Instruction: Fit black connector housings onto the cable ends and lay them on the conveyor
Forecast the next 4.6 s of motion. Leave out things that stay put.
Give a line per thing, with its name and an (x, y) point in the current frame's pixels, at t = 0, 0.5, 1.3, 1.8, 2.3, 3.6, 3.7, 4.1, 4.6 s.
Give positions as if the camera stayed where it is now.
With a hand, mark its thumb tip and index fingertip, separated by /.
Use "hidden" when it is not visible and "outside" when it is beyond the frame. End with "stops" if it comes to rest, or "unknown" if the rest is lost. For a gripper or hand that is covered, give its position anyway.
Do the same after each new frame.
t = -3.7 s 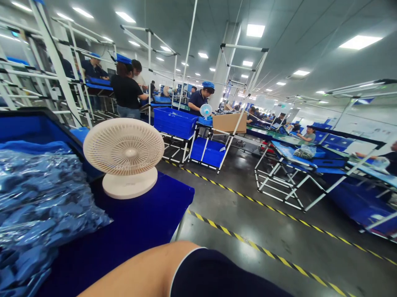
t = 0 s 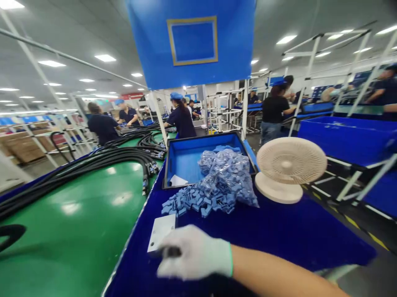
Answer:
yellow and black cutting pliers: (171, 252) (207, 251) (198, 251) (144, 269) (146, 267) hidden hidden hidden (210, 243)
black corrugated cable with connector: hidden hidden (40, 265) (34, 259) (42, 253) (54, 248) (59, 247) (68, 243) (56, 250)
right hand: (163, 266)/(160, 255) (185, 286)/(185, 287) (211, 257)/(210, 255) (177, 287)/(148, 276) (177, 285)/(147, 269) (170, 279)/(175, 280) (172, 279)/(177, 279) (175, 273)/(178, 275) (193, 287)/(180, 253)

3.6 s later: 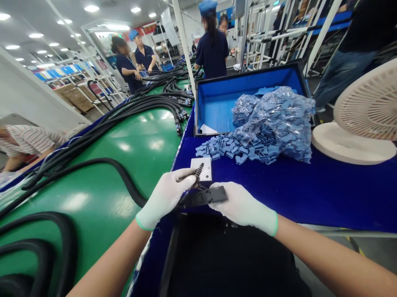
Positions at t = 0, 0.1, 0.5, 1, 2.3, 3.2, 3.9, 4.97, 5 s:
black corrugated cable with connector: (115, 164) (117, 164) (120, 162) (115, 163) (116, 164) (109, 113) (127, 118) (139, 143) (142, 143)
small blue plastic clip: hidden hidden hidden hidden hidden (236, 159) (191, 162) hidden hidden
left hand: (196, 176)/(199, 171) (196, 176)/(199, 171) (200, 176)/(201, 168) (206, 182)/(208, 171) (209, 204)/(210, 200) (191, 141)/(187, 137) (192, 146)/(189, 142) (147, 199)/(149, 192) (146, 201)/(149, 194)
right hand: (212, 202)/(217, 203) (213, 201)/(217, 203) (215, 198)/(218, 200) (233, 210)/(221, 186) (218, 203)/(222, 187) (235, 164)/(232, 160) (194, 168)/(199, 169) (198, 171)/(196, 174) (198, 171)/(196, 174)

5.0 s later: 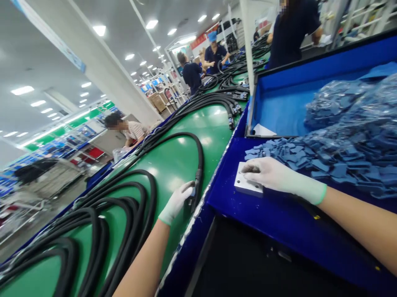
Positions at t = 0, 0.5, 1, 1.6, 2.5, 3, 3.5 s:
yellow and black cutting pliers: (313, 214) (313, 214) (313, 214) (313, 214) (313, 214) (313, 214) (333, 205)
black corrugated cable with connector: (148, 174) (144, 177) (153, 172) (162, 173) (151, 160) (214, 180) hidden
bunch of black corrugated cables: (131, 204) (129, 209) (142, 200) (151, 198) (172, 198) stops
left hand: (193, 189)/(195, 183) (134, 263)/(123, 245) (152, 228)/(142, 218) (152, 284)/(148, 274) (189, 186)/(192, 185) (244, 248)/(262, 264) unknown

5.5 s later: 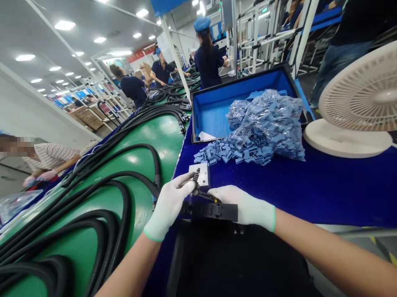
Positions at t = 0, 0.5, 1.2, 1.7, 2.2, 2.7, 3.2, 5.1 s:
yellow and black cutting pliers: (212, 198) (248, 189) stops
black corrugated cable with connector: (130, 174) (123, 177) (118, 184) (137, 172) (99, 130) (125, 126) (129, 128) (133, 159)
small blue plastic clip: hidden hidden hidden hidden hidden (220, 158) (187, 165) hidden
left hand: (197, 180)/(197, 172) (196, 181)/(196, 168) (213, 209)/(218, 190) (188, 201)/(194, 200) (174, 157)/(172, 152) (187, 150)/(185, 148) (188, 150)/(185, 147) (113, 171)/(98, 158)
right hand: (216, 210)/(218, 208) (231, 218)/(220, 194) (222, 222)/(217, 202) (215, 223)/(213, 202) (225, 161)/(224, 160) (219, 163)/(215, 159) (187, 174)/(197, 173) (160, 256)/(156, 233)

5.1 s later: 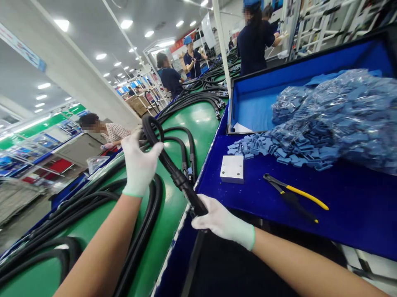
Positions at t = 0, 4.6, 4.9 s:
black corrugated cable with connector: (149, 124) (151, 158) (169, 151)
left hand: (163, 148)/(153, 135) (246, 214)/(253, 206) (242, 206)/(239, 168)
right hand: (195, 228)/(191, 208) (236, 214)/(236, 193) (247, 210)/(246, 193)

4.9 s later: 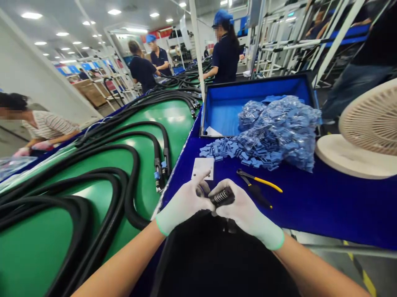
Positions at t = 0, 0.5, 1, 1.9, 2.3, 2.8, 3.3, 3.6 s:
black corrugated cable with connector: (132, 152) (149, 141) (134, 121) (146, 105) (151, 103) (151, 104) (154, 104) (136, 106)
small blue plastic clip: hidden hidden hidden (218, 177) (219, 166) (198, 162) (192, 160) (178, 165)
left hand: (212, 208)/(210, 171) (189, 195)/(202, 203) (184, 162)/(180, 158) (197, 142)/(193, 140) (196, 142)/(192, 139) (194, 143)/(192, 141) (197, 144)/(194, 141) (171, 143)/(173, 146)
right hand: (216, 211)/(216, 194) (213, 214)/(217, 196) (230, 155)/(230, 153) (221, 180)/(219, 176) (222, 171)/(213, 166) (205, 168)/(199, 168) (191, 166)/(201, 166) (193, 169)/(198, 167)

